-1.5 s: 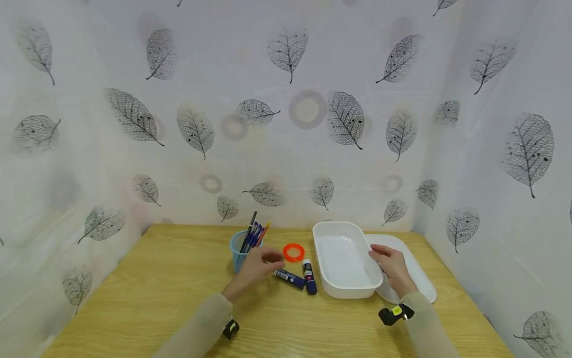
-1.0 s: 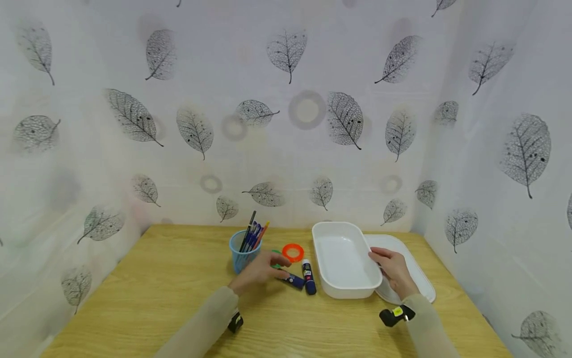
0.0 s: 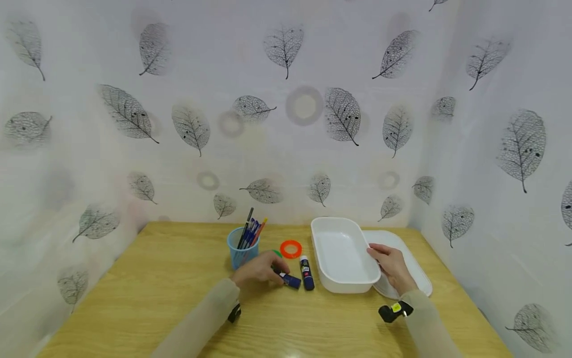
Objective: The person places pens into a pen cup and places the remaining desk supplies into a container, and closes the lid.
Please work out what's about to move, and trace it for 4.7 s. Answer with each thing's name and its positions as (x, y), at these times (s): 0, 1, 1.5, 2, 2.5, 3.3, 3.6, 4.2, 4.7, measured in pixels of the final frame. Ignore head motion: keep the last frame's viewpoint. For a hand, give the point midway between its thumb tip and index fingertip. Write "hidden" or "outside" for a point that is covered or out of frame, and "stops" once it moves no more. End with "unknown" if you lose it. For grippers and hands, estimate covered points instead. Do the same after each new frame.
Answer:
blue and white glue stick: (285, 277) (286, 274) (294, 261) (312, 256) (327, 257) (341, 255) (341, 259) (336, 262) (336, 262)
left hand: (286, 279) (288, 277) (298, 265) (317, 258) (332, 259) (346, 258) (345, 257) (333, 253) (315, 257)

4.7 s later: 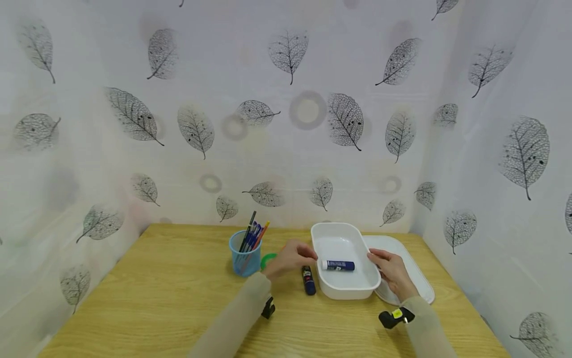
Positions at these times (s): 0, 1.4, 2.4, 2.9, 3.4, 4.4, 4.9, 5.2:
blue and white glue stick: (307, 277) (304, 282) (299, 276) (305, 264) (316, 258) (344, 264) (346, 264) (347, 286)
left hand: (317, 261) (304, 283) (299, 280) (306, 267) (317, 261) (344, 265) stops

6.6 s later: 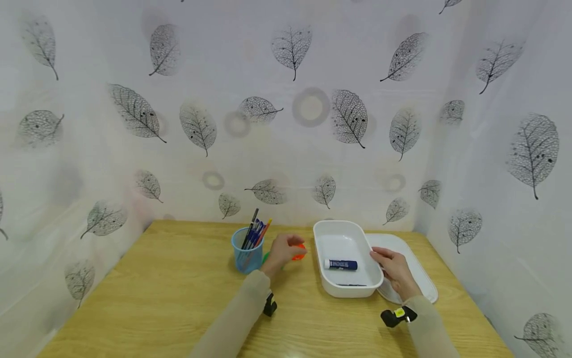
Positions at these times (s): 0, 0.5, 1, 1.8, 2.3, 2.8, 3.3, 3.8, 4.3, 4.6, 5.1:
orange tape roll: (297, 251) (297, 251) (295, 250) (300, 253) (300, 253) (301, 242) (313, 240) (325, 242) (328, 243) (330, 241) (331, 238)
left hand: (305, 248) (299, 252) (298, 257) (298, 262) (301, 261) (303, 251) (317, 248) (327, 248) (331, 247) (331, 243) (331, 239)

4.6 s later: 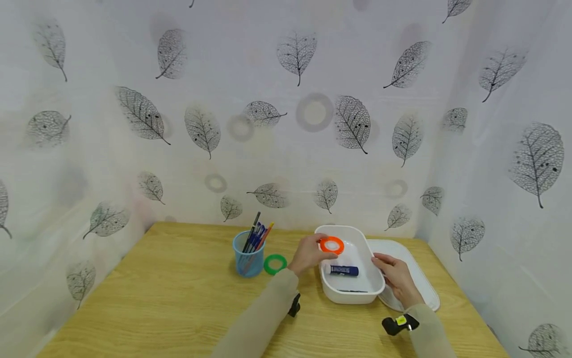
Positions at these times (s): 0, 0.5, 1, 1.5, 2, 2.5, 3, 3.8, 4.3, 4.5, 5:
orange tape roll: (332, 246) (332, 243) (331, 260) stops
green tape roll: (275, 265) (275, 265) (275, 265) (275, 265) (275, 265) (275, 265) (275, 265) (282, 262) (282, 261) (282, 262) (287, 265)
left hand: (333, 248) (333, 244) (331, 243) (328, 244) (316, 249) (293, 255) (284, 261) (287, 264) stops

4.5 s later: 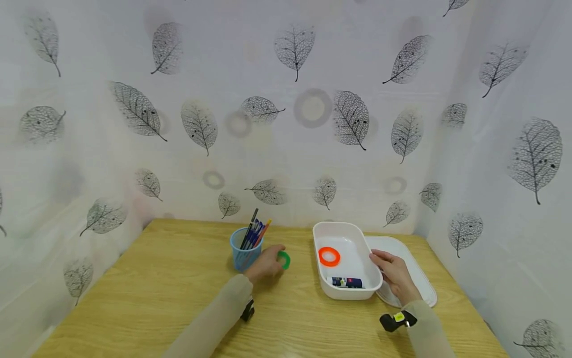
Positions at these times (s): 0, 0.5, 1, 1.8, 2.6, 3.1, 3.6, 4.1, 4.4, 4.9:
green tape roll: (280, 260) (285, 262) (288, 265) (293, 265) (298, 252) (307, 246) (321, 252) (334, 254) (339, 254) (345, 256)
left hand: (283, 260) (286, 262) (288, 269) (294, 265) (299, 251) (309, 248) (323, 253) (334, 254) (340, 253) (346, 257)

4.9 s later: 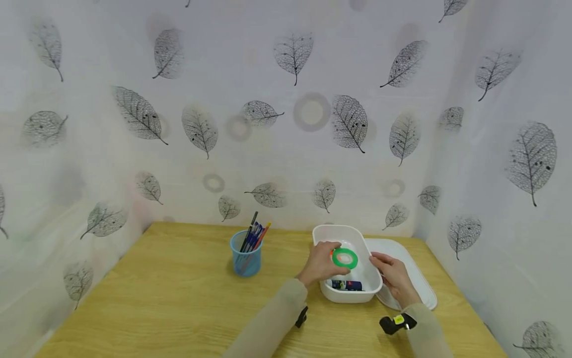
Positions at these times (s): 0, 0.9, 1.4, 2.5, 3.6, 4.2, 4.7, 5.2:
green tape roll: (345, 259) (346, 271) stops
white container lid: (404, 272) (404, 272) (404, 272) (404, 272) (398, 272) (400, 269) (399, 261) (396, 256)
left hand: (345, 259) (331, 255) (323, 256) (319, 260) stops
right hand: (370, 256) (373, 254) (386, 261) (428, 282) (432, 286) (435, 277) (430, 263) (426, 253)

